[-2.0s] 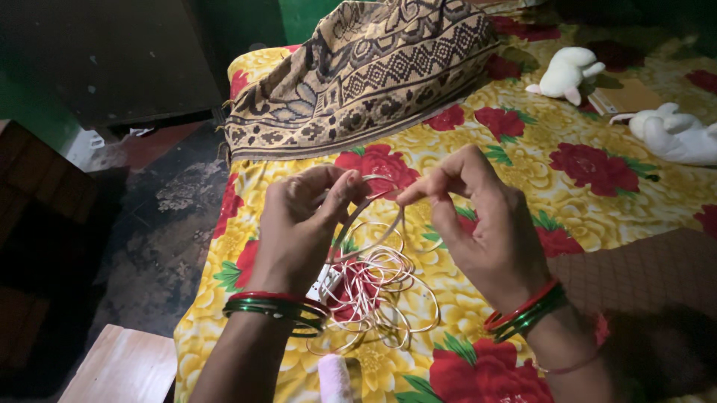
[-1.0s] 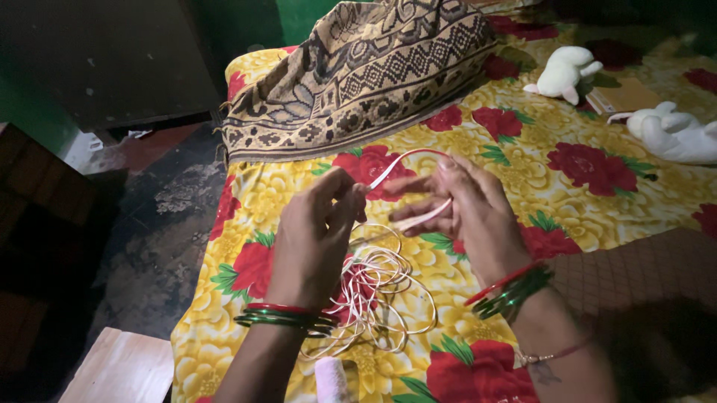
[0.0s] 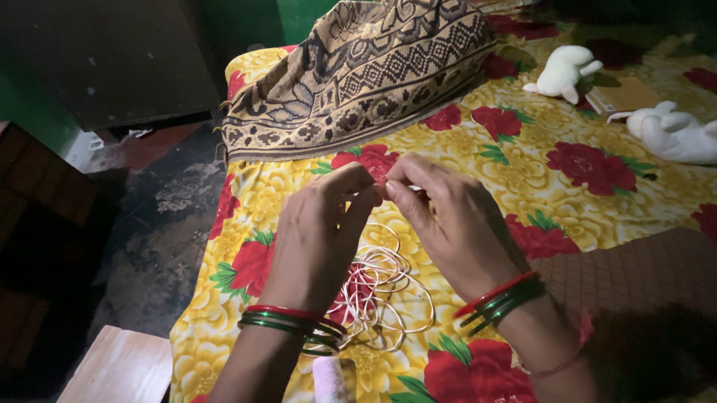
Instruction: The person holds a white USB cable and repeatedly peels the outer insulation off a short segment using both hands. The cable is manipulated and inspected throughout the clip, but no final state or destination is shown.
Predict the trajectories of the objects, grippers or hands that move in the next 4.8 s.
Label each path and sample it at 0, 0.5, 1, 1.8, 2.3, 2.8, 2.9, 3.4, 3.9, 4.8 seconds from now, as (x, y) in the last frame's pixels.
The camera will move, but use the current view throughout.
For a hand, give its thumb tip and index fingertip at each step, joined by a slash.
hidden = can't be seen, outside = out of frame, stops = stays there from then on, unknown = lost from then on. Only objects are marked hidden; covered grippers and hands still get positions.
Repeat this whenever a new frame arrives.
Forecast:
white flat cable: (381, 186) (401, 180) (392, 184) (350, 228) (319, 235) (324, 249) (315, 247) (301, 260) (310, 266) (334, 251)
left hand: (376, 188)/(368, 191) (391, 180)/(374, 191) (370, 177)/(356, 194) (313, 218)/(285, 249) (264, 206)/(258, 240) (263, 207)/(250, 240) (247, 211)/(241, 242) (229, 248)/(221, 284) (250, 232)/(239, 269) (268, 213)/(271, 243)
right hand: (391, 185)/(399, 187) (410, 170)/(413, 182) (420, 175)/(430, 186) (377, 230)/(401, 236) (366, 257)/(394, 273) (379, 270)/(403, 300) (383, 261)/(423, 289) (360, 241)/(389, 265) (355, 255)/(399, 280) (393, 252)/(431, 276)

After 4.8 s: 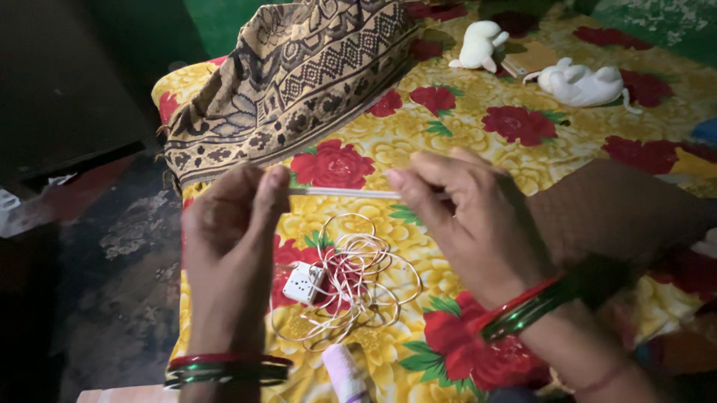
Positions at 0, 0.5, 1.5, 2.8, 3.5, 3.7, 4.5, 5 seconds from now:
white flat cable: (343, 193) (347, 200) (309, 175) (326, 179) (327, 173) (337, 164) (357, 165) (338, 186)
left hand: (279, 174)/(286, 202) (297, 178)/(297, 219) (302, 158)/(306, 187) (269, 179)/(278, 205) (260, 176)/(291, 208) (278, 173)/(307, 194) (306, 191)/(311, 185) (293, 182)/(291, 204)
right hand: (393, 177)/(424, 194) (381, 178)/(390, 187) (317, 165)/(334, 190) (368, 157)/(384, 192) (376, 162)/(403, 189) (382, 157)/(402, 190) (400, 150)/(426, 169) (372, 173)/(397, 189)

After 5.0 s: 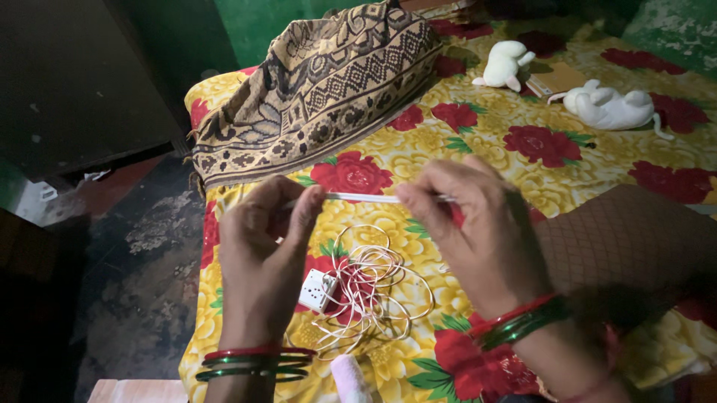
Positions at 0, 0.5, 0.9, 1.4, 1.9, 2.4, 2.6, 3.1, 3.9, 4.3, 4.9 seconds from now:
white flat cable: (363, 198) (350, 203) (344, 213) (314, 226) (341, 204) (351, 204) (369, 221) (354, 201) (377, 202) (362, 207) (374, 205)
left hand: (320, 193)/(317, 213) (297, 198)/(296, 227) (270, 199)/(276, 241) (264, 177)/(274, 212) (268, 185)/(281, 222) (282, 192)/(281, 237) (330, 202)/(338, 221) (338, 188)/(359, 204) (332, 181)/(335, 207) (316, 174)/(321, 204) (307, 179)/(322, 206)
right hand: (398, 188)/(420, 204) (394, 184)/(415, 199) (399, 169)/(431, 219) (352, 232)/(413, 265) (394, 165)/(436, 207) (403, 156)/(440, 209) (394, 165)/(400, 193) (353, 194)/(369, 206) (415, 192)/(445, 219) (393, 204)/(425, 222) (430, 179)/(466, 209)

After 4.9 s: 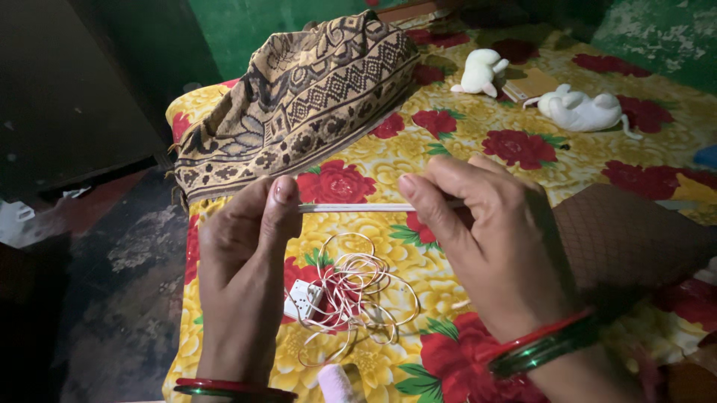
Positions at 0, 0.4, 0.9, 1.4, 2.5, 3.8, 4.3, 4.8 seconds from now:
white flat cable: (355, 208) (352, 210) (319, 242) (297, 237) (314, 224) (323, 224) (333, 229) (331, 231)
left hand: (288, 186)/(305, 212) (283, 193)/(297, 233) (249, 226)/(252, 275) (219, 225)/(237, 261) (310, 218)/(321, 230) (265, 203)/(267, 244) (288, 209)/(300, 244) (281, 200)/(278, 245)
right hand: (407, 181)/(444, 209) (405, 170)/(430, 198) (363, 209)/(382, 206) (345, 200)/(405, 234) (316, 221)/(338, 236) (373, 199)/(400, 229) (365, 199)/(403, 219) (365, 201)/(395, 235)

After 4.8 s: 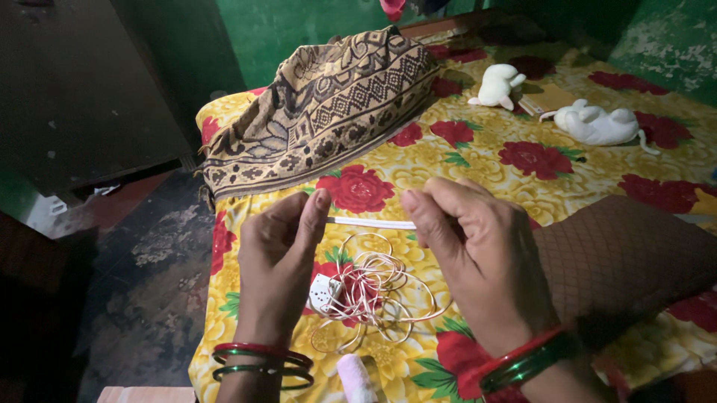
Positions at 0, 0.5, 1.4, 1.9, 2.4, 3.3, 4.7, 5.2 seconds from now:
white flat cable: (372, 223) (374, 222) (389, 206) (386, 219) (391, 223) (388, 207) (352, 208) (361, 211)
left hand: (325, 194)/(319, 236) (325, 196)/(309, 239) (334, 211)/(367, 228) (353, 213)/(359, 223) (355, 211)/(361, 221) (343, 204)/(326, 241) (315, 188)/(299, 229) (314, 188)/(323, 211)
right hand: (409, 194)/(432, 228) (416, 197)/(428, 214) (427, 193)/(430, 220) (423, 234)/(404, 256) (409, 254)/(412, 257) (414, 211)/(430, 212) (384, 206)/(412, 231) (403, 223)/(407, 245)

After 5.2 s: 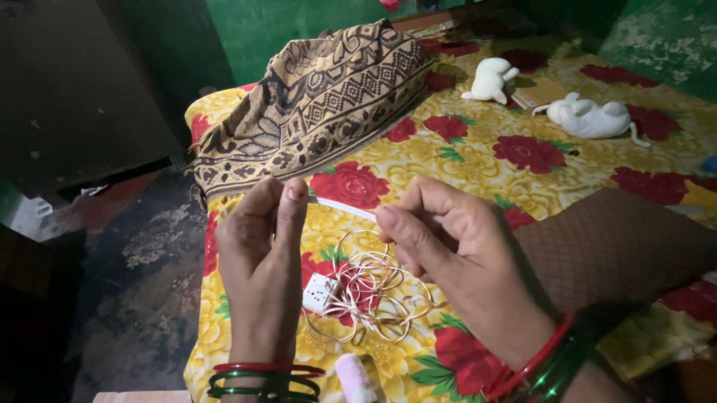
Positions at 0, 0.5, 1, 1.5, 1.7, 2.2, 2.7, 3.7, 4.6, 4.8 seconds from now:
white flat cable: (345, 208) (358, 198) (383, 193) (381, 198) (387, 199) (392, 198) (379, 199) (399, 198) (395, 194) (392, 181)
left hand: (296, 186)/(307, 210) (311, 182)/(311, 219) (324, 179)/(333, 208) (325, 176)/(327, 215) (329, 188)/(343, 208) (330, 183)/(329, 226) (320, 184)/(326, 220) (326, 195)/(364, 222) (350, 186)/(354, 213) (345, 175)/(347, 205)
right hand: (389, 220)/(393, 242) (405, 195)/(441, 217) (432, 179)/(448, 220) (433, 182)/(451, 222) (436, 175)/(470, 218) (442, 166)/(468, 211) (427, 175)/(460, 205) (443, 179)/(441, 204) (431, 182)/(458, 205) (431, 167)/(457, 201)

